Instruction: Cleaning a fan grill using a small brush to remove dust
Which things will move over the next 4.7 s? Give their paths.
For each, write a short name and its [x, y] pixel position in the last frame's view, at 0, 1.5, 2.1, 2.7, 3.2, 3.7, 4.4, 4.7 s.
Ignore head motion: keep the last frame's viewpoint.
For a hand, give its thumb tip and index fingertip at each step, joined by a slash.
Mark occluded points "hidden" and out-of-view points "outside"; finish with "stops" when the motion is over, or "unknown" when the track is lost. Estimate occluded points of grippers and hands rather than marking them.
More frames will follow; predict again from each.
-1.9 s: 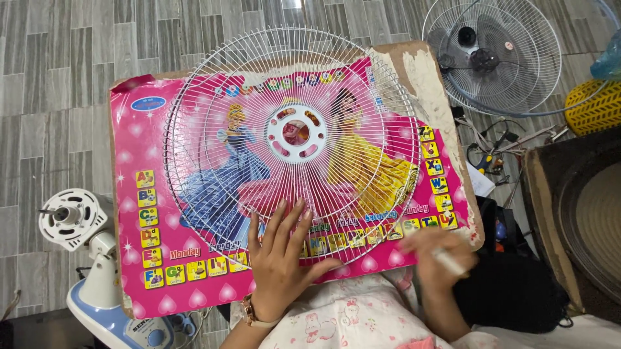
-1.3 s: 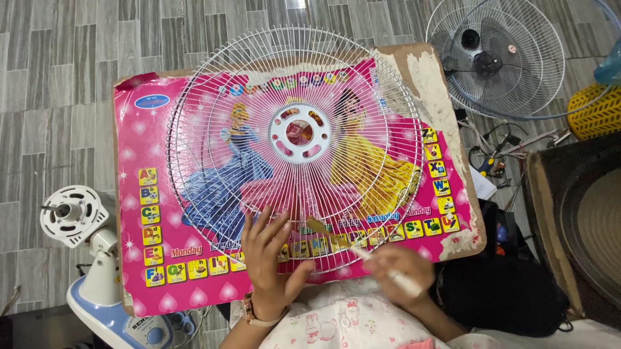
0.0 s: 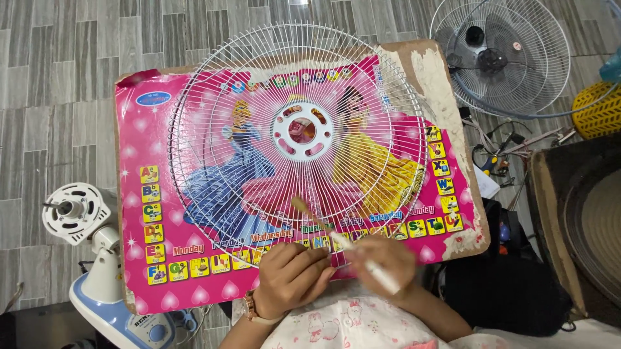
white wire fan grill: [302, 134] [307, 133] [318, 135] [325, 126] stops
small white-handled brush: [346, 245] [464, 200] [419, 221] [446, 198] [426, 207] [453, 209] [457, 211] [445, 217]
left hand: [334, 265]/[328, 262] [300, 264]/[281, 205] [346, 282]/[328, 219] [365, 259]/[336, 206] [366, 262]/[337, 208] [363, 267]/[346, 215] [361, 266]/[341, 211] [359, 267]/[334, 210]
right hand: [361, 251]/[365, 247] [489, 192]/[472, 195] [431, 212]/[423, 211] [441, 193]/[464, 185] [432, 203]/[448, 198] [468, 201]/[465, 190] [459, 205]/[453, 205] [450, 213]/[444, 212]

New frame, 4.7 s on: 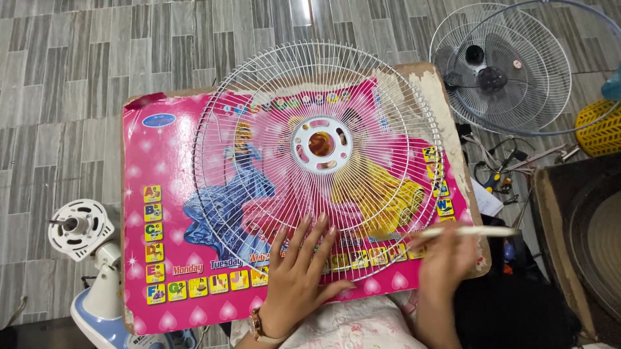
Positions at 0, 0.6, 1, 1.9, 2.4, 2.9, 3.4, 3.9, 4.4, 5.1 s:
white wire fan grill: [321, 148] [325, 144] [322, 143] [321, 139] [322, 142] [323, 141] [322, 142] [296, 148] stops
small white-handled brush: [444, 233] [417, 255] [442, 240] [397, 244] [450, 215] [409, 227] [459, 214] [484, 216] [457, 219] [451, 213]
left hand: [359, 285]/[333, 227] [358, 278]/[330, 226] [357, 278]/[327, 224] [354, 275]/[326, 223] [355, 276]/[327, 224] [354, 274]/[327, 223] [351, 268]/[330, 220] [285, 276]/[283, 225] [343, 274]/[313, 223] [345, 275]/[313, 224]
right hand: [449, 229]/[443, 228] [421, 250]/[416, 247] [445, 236]/[439, 235] [409, 235]/[432, 223] [449, 211]/[473, 208] [419, 217]/[441, 209] [456, 210]/[476, 206] [496, 211]/[484, 210] [457, 216]/[451, 215] [449, 210]/[466, 206]

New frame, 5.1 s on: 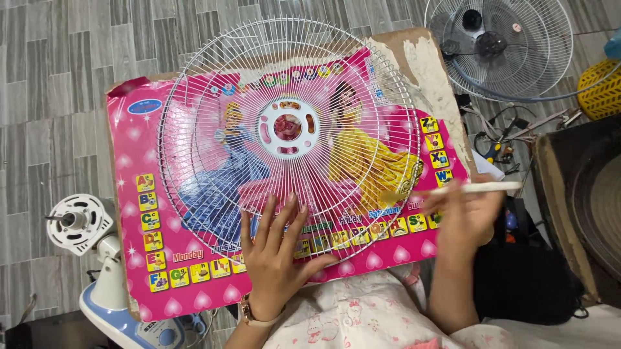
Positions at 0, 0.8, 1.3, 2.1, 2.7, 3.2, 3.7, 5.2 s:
white wire fan grill: [287, 131] [288, 130] [289, 129] [288, 129] [288, 130] [288, 128] [289, 129] [272, 130]
small white-handled brush: [450, 191] [477, 183] [388, 214] [429, 183] [412, 185] [405, 207] [442, 192] [395, 215]
left hand: [342, 258]/[307, 208] [342, 257]/[308, 207] [342, 255]/[307, 206] [341, 257]/[306, 206] [341, 256]/[306, 206] [341, 254]/[306, 206] [341, 256]/[307, 206] [325, 262]/[310, 212]
right hand: [449, 187]/[466, 183] [465, 178]/[489, 174] [401, 202]/[421, 191] [426, 179]/[448, 176] [400, 186]/[422, 179] [416, 197]/[425, 185] [439, 190]/[450, 183] [411, 202]/[418, 193]

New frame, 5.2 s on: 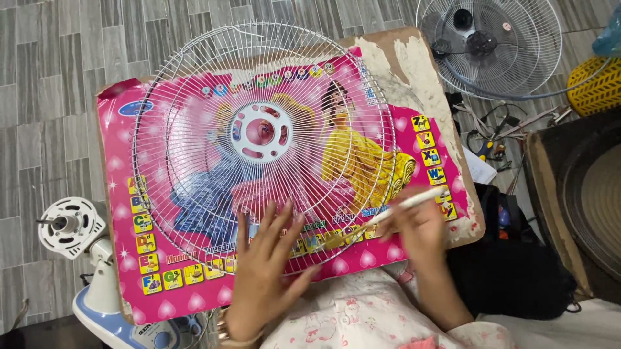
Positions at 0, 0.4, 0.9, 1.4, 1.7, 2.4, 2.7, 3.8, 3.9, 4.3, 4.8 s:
white wire fan grill: [260, 135] [255, 137] [256, 137] [257, 139] [258, 138] [257, 136] [258, 136] [274, 135] [283, 133] [285, 128] [284, 128]
small white-handled brush: [386, 215] [418, 185] [376, 215] [424, 173] [422, 165] [368, 198] [364, 203] [406, 229] [406, 250] [442, 196] [384, 225]
left hand: [317, 265]/[300, 215] [335, 255]/[293, 207] [335, 253]/[294, 206] [335, 254]/[294, 207] [334, 253]/[295, 208] [334, 252]/[294, 207] [335, 252]/[295, 208] [319, 263]/[295, 211] [302, 265]/[285, 211] [337, 263]/[308, 209] [341, 253]/[309, 204]
right hand: [401, 202]/[408, 193] [430, 179]/[445, 173] [401, 198]/[414, 186] [423, 171]/[439, 167] [422, 163]/[442, 155] [389, 182]/[405, 172] [383, 187]/[400, 175] [402, 220]/[384, 189] [400, 240]/[382, 206] [455, 190]/[447, 188] [406, 211]/[402, 207]

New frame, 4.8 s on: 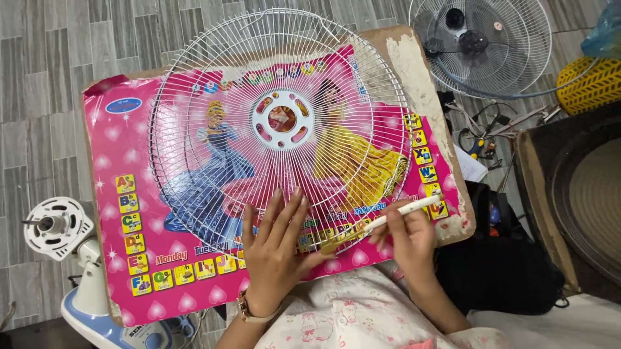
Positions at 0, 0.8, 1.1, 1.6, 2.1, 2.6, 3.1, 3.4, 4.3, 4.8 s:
small white-handled brush: [381, 222] [403, 205] [377, 218] [447, 174] [373, 208] [370, 203] [385, 196] [382, 206] [445, 177] [444, 184]
left hand: [338, 249]/[307, 201] [340, 251]/[307, 201] [339, 249]/[306, 199] [341, 252]/[307, 201] [341, 251]/[306, 199] [342, 252]/[302, 198] [340, 250]/[302, 198] [342, 252]/[303, 197] [339, 246]/[308, 199] [293, 258]/[286, 213]
right hand: [403, 208]/[400, 204] [419, 194]/[438, 187] [400, 199]/[413, 191] [449, 170]/[469, 166] [398, 192]/[414, 184] [385, 191]/[404, 181] [395, 189]/[412, 180] [399, 190]/[414, 181] [454, 173]/[463, 164] [458, 176]/[466, 165]

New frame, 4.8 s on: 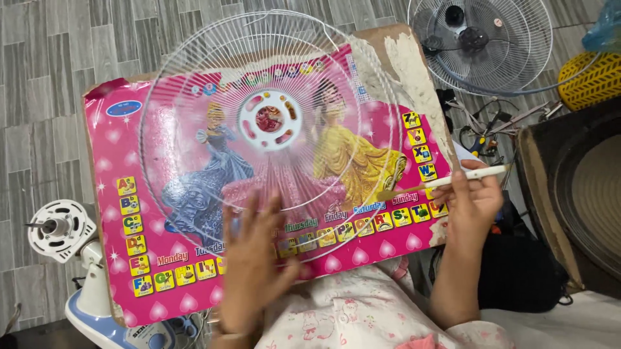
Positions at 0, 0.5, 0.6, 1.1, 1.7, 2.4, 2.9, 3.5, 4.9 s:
white wire fan grill: [269, 123] [260, 130] [261, 128] [261, 127] [262, 126] [260, 128] [263, 129] [258, 128] [253, 127]
small white-handled brush: [442, 182] [413, 194] [431, 185] [375, 217] [385, 198] [381, 192] [406, 174] [426, 184] [437, 177]
left hand: [291, 257]/[283, 212] [333, 252]/[304, 207] [333, 248]/[302, 204] [334, 247]/[297, 201] [333, 247]/[297, 202] [333, 246]/[296, 201] [335, 247]/[294, 202] [318, 245]/[298, 208] [335, 243]/[296, 195]
right hand: [457, 174]/[464, 163] [427, 187]/[428, 183] [438, 181]/[437, 177] [395, 200]/[399, 193] [398, 188]/[416, 177] [400, 178]/[418, 166] [409, 175]/[430, 170] [438, 178]/[448, 169] [438, 172]/[450, 165]

